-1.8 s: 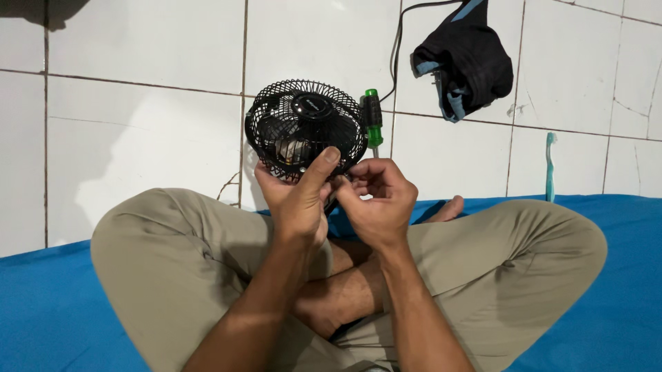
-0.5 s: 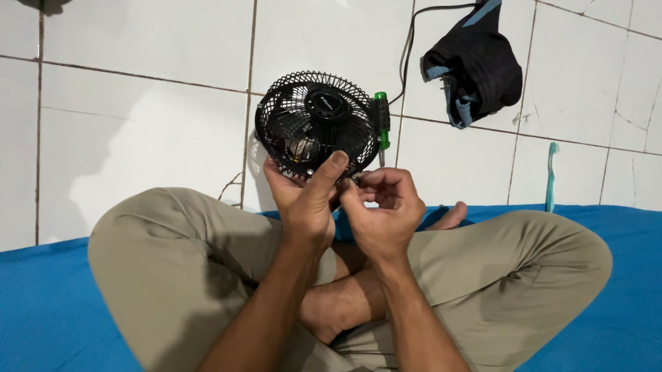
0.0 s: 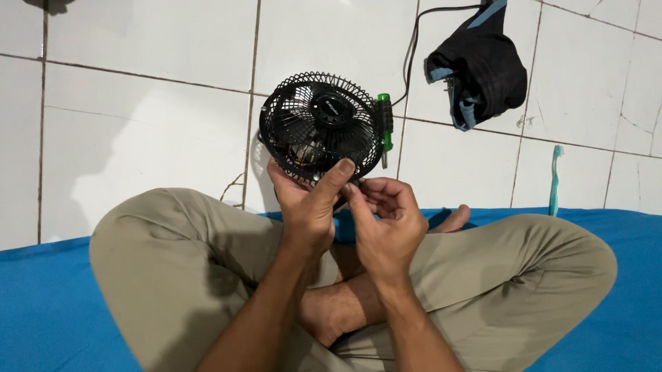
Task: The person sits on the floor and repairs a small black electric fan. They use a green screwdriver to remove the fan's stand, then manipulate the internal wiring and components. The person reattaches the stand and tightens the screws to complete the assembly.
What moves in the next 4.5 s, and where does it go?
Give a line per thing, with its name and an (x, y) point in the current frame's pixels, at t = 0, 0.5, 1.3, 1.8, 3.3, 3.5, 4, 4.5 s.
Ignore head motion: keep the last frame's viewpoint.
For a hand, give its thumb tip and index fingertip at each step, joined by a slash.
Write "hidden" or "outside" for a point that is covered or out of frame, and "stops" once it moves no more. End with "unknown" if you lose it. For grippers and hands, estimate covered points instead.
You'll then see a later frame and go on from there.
small black electric fan: (321, 128) (316, 126) (314, 119) stops
left hand: (347, 163)/(312, 142) (339, 160)/(302, 141) (328, 156)/(308, 139) (326, 155)/(314, 136) (323, 145)/(314, 129) (319, 142)/(313, 125) (330, 144)/(319, 129) (340, 150)/(331, 142)
right hand: (352, 187)/(367, 182) (352, 190)/(360, 187) (348, 184)/(353, 184) (349, 180)/(354, 183) (350, 173)/(354, 174) (350, 168)/(356, 173) (349, 170)/(364, 153) (352, 168)/(361, 159)

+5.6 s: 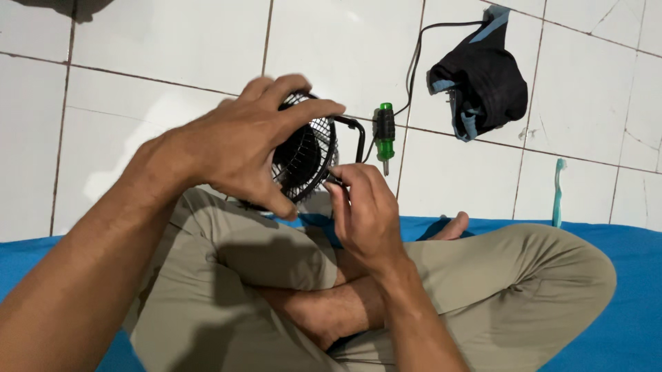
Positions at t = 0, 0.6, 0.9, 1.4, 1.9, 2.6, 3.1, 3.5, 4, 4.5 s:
small black electric fan: (300, 150) (291, 194) (278, 200) (286, 193) (284, 194) (287, 195) (287, 195) (284, 194) (286, 192) (289, 170)
left hand: (288, 222)/(346, 108) (287, 254)/(315, 143) (299, 241)/(316, 152) (324, 223)/(322, 157) (314, 228)/(317, 169) (318, 223)/(320, 166) (323, 221)/(320, 162) (315, 217)/(317, 152) (304, 227)/(322, 148) (301, 217)/(330, 113)
right hand: (329, 183)/(336, 169) (330, 211)/(334, 196) (342, 201)/(344, 189) (360, 186)/(358, 174) (351, 192)/(351, 175) (358, 188)/(353, 171) (357, 184)/(363, 180) (357, 185)/(362, 175) (359, 192)/(358, 186) (360, 186)/(362, 176)

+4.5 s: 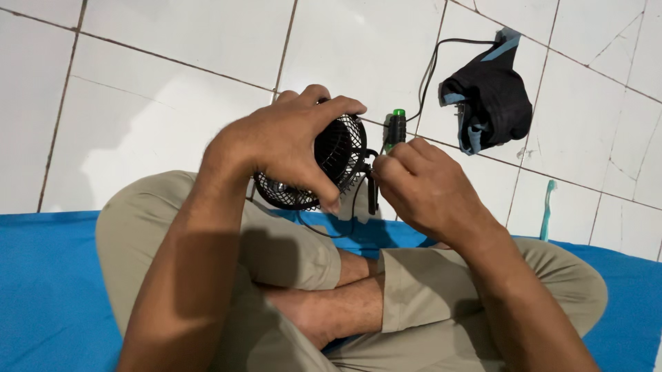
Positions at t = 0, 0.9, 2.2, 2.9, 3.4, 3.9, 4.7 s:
small black electric fan: (311, 158) (311, 109) (312, 122) (318, 111) stops
green and black screwdriver: (396, 133) (396, 133) (403, 135) (414, 160) (411, 161) stops
left hand: (321, 204)/(355, 108) (323, 179)/(353, 76) (322, 188)/(376, 90) (341, 174)/(374, 84) (339, 174)/(370, 78) (339, 174)/(368, 75) (338, 175)/(365, 76)
right hand: (379, 179)/(383, 169) (363, 158)/(375, 148) (403, 148)/(399, 129) (404, 171)/(405, 151) (401, 172)/(401, 152) (404, 167)/(395, 157) (407, 161)/(405, 166)

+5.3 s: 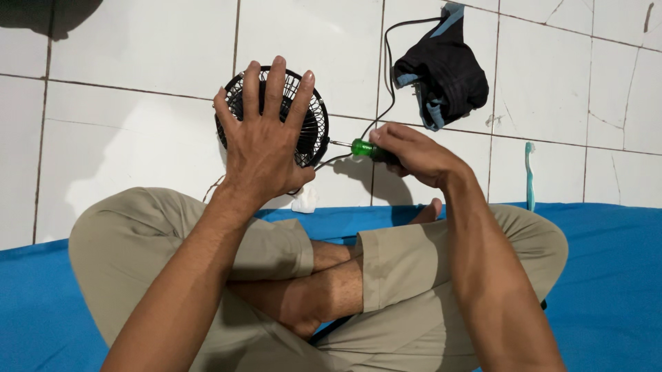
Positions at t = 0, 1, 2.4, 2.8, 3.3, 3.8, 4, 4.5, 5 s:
small black electric fan: (272, 120) (272, 121) (272, 120) (271, 120) (274, 122) (274, 121) (273, 120) (255, 108) (243, 118)
green and black screwdriver: (365, 149) (362, 148) (364, 148) (363, 148) (362, 147) (364, 144) (361, 144) (347, 145) (331, 169)
left hand: (307, 177)/(311, 79) (307, 177)/(308, 81) (306, 174)/(308, 80) (307, 174)/(308, 79) (314, 158)/(310, 88) (224, 90)/(186, 46) (220, 76)/(233, 73) (239, 90)/(216, 67) (236, 96)/(155, 108)
right hand: (370, 142)/(377, 154) (363, 143)/(367, 158) (371, 151)/(377, 147) (367, 155)/(374, 150) (370, 152)/(374, 149) (370, 156)/(375, 144) (367, 155)/(370, 144) (350, 167)/(356, 148) (332, 186)/(339, 165)

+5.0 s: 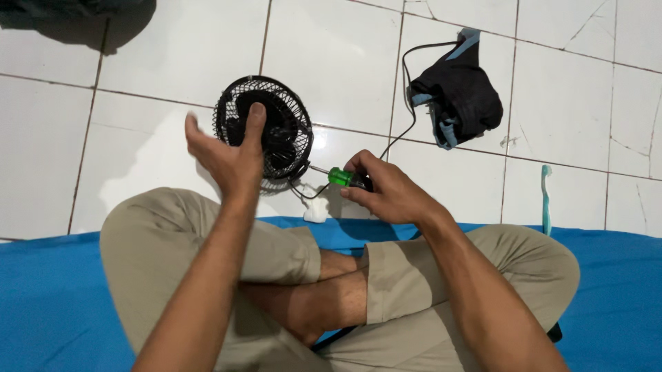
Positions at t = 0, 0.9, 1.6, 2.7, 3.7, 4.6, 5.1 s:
left hand: (259, 108)/(187, 118) (305, 161)/(310, 162) (302, 162)/(312, 158) (301, 160)/(312, 158) (297, 161)/(309, 158) stops
right hand: (343, 194)/(350, 174) (335, 190)/(345, 176) (339, 175)/(339, 181) (340, 170)/(337, 183) (333, 185)/(344, 178) (333, 179)/(340, 177) (328, 185)/(344, 175)

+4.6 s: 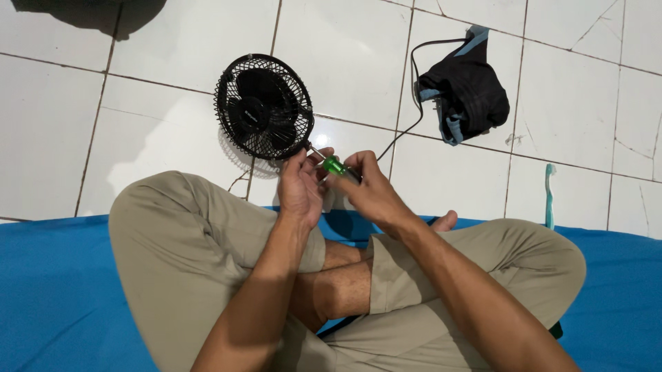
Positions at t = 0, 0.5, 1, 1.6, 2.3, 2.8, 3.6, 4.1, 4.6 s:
left hand: (301, 149)/(311, 148) (299, 149)/(309, 148) (300, 148)/(307, 146) (297, 148)/(307, 147) (297, 149)/(308, 147) (298, 149)/(308, 148) (297, 149)/(317, 150) (296, 149)/(318, 152) (299, 150)/(324, 153)

